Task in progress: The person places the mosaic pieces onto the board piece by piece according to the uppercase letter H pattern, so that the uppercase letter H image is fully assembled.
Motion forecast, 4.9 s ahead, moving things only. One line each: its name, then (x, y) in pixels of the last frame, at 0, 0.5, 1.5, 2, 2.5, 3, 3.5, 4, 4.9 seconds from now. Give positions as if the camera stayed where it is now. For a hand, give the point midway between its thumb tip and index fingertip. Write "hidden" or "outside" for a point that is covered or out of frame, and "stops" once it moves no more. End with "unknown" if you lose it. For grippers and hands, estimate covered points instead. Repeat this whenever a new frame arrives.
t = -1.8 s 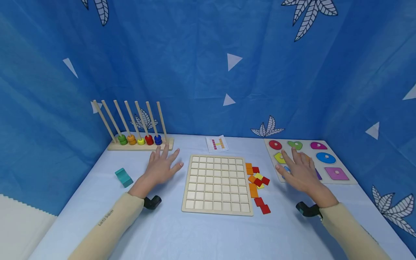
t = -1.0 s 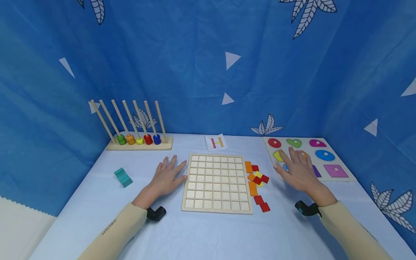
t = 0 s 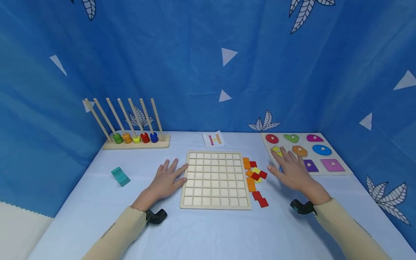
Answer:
red square mosaic tile: (255, 176) (255, 176) (255, 175) (255, 174) (256, 175) (255, 175) (255, 175) (252, 172) (224, 164)
right hand: (271, 161) (267, 167) (256, 178) (255, 178) (256, 178) (256, 178) (256, 177) (251, 175) (222, 167)

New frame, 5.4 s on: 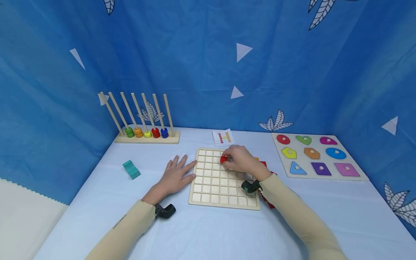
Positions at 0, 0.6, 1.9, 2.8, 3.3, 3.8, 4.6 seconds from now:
right hand: (223, 161) (217, 161) (216, 161) (223, 159) (250, 165) (267, 172) (272, 176)

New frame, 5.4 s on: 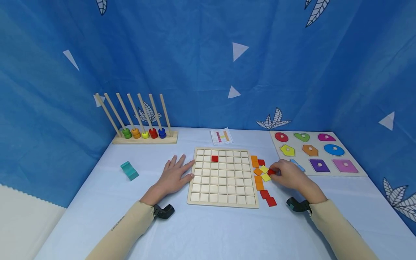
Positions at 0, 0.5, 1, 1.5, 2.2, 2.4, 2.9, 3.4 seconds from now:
red square mosaic tile: (271, 172) (270, 168) (259, 165) (240, 161) (223, 162) (220, 164) (216, 164) (214, 165)
right hand: (270, 176) (269, 172) (259, 168) (239, 165) (221, 165) (218, 166) (214, 167) (213, 167)

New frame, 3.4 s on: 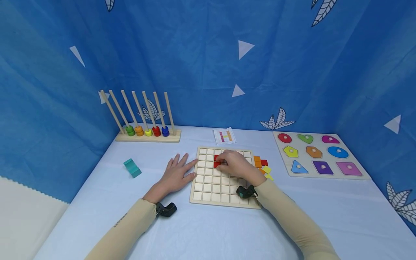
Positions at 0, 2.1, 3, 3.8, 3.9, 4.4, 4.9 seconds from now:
right hand: (216, 167) (256, 163) (260, 163) stops

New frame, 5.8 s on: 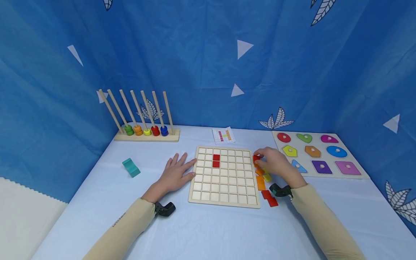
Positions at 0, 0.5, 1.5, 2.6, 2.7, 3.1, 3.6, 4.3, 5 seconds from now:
red square mosaic tile: (257, 157) (242, 160) (224, 166) (217, 170) stops
right hand: (255, 160) (240, 163) (222, 170) (214, 173) (214, 173) (214, 173) (214, 173) (216, 174) (231, 172)

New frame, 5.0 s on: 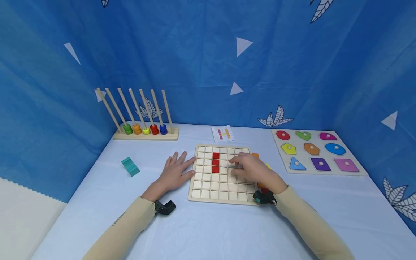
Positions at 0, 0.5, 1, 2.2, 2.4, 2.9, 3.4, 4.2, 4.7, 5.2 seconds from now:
right hand: (230, 170) (251, 177) (265, 188) (264, 195) (264, 195) (264, 196) stops

